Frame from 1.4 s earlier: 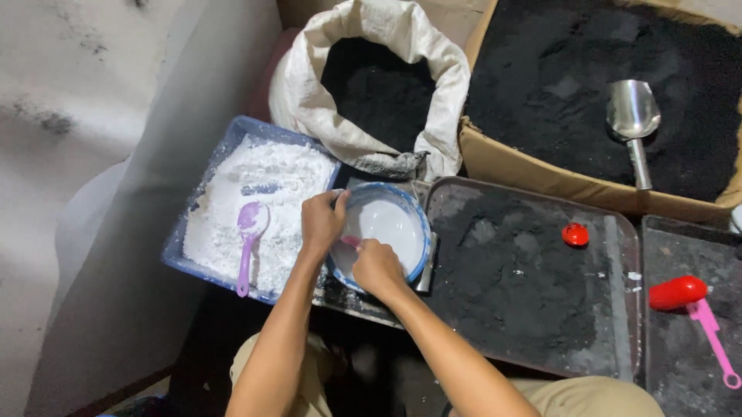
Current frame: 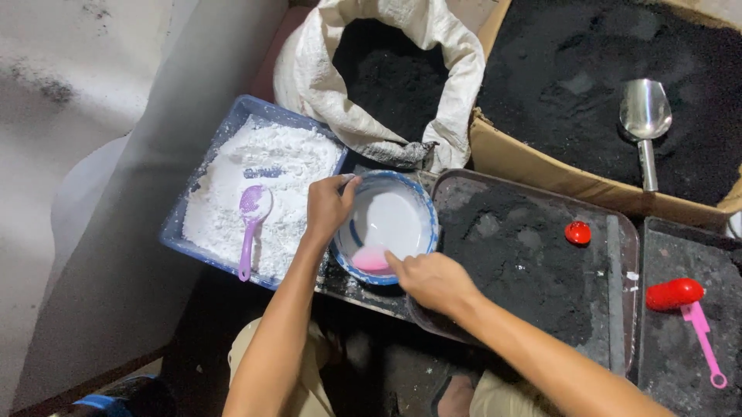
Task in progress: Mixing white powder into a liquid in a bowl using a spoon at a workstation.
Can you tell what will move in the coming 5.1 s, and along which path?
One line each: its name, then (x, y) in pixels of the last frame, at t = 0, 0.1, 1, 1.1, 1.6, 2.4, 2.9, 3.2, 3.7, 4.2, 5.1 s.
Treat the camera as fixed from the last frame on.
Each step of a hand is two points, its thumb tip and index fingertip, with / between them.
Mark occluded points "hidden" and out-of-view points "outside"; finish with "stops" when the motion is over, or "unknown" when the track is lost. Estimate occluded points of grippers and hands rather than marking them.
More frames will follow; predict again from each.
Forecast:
pink plastic spoon: (378, 261) (393, 261) (414, 241) (408, 246) (380, 241) (400, 206) (384, 231) (371, 218) (378, 216) (416, 216) (379, 227)
right hand: (408, 271)/(391, 254) (417, 264)/(408, 254) (432, 260)/(435, 266) (422, 277)/(425, 272) (379, 255)/(379, 256) (430, 220)/(414, 206) (414, 242)/(395, 225) (395, 236)/(386, 220) (407, 219)/(385, 206) (440, 236)/(432, 226) (406, 244)/(391, 230)

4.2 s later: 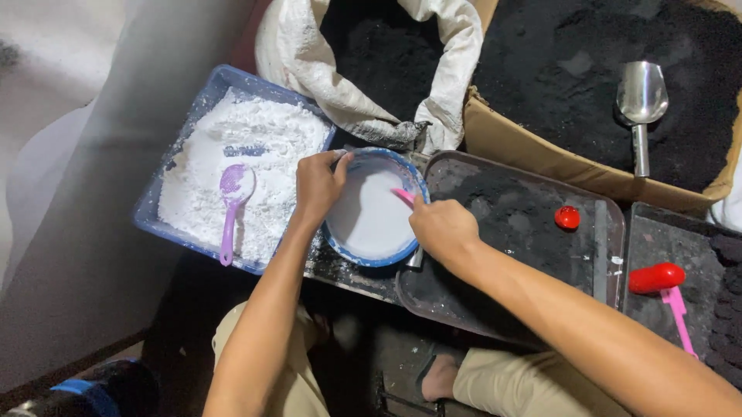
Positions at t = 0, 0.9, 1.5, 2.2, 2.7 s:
pink plastic spoon: (407, 198) (368, 210) (371, 193) (383, 177) (397, 225)
right hand: (432, 219)/(423, 208) (396, 227)/(381, 213) (400, 216)/(381, 196) (412, 192)/(392, 173) (410, 255)/(410, 241)

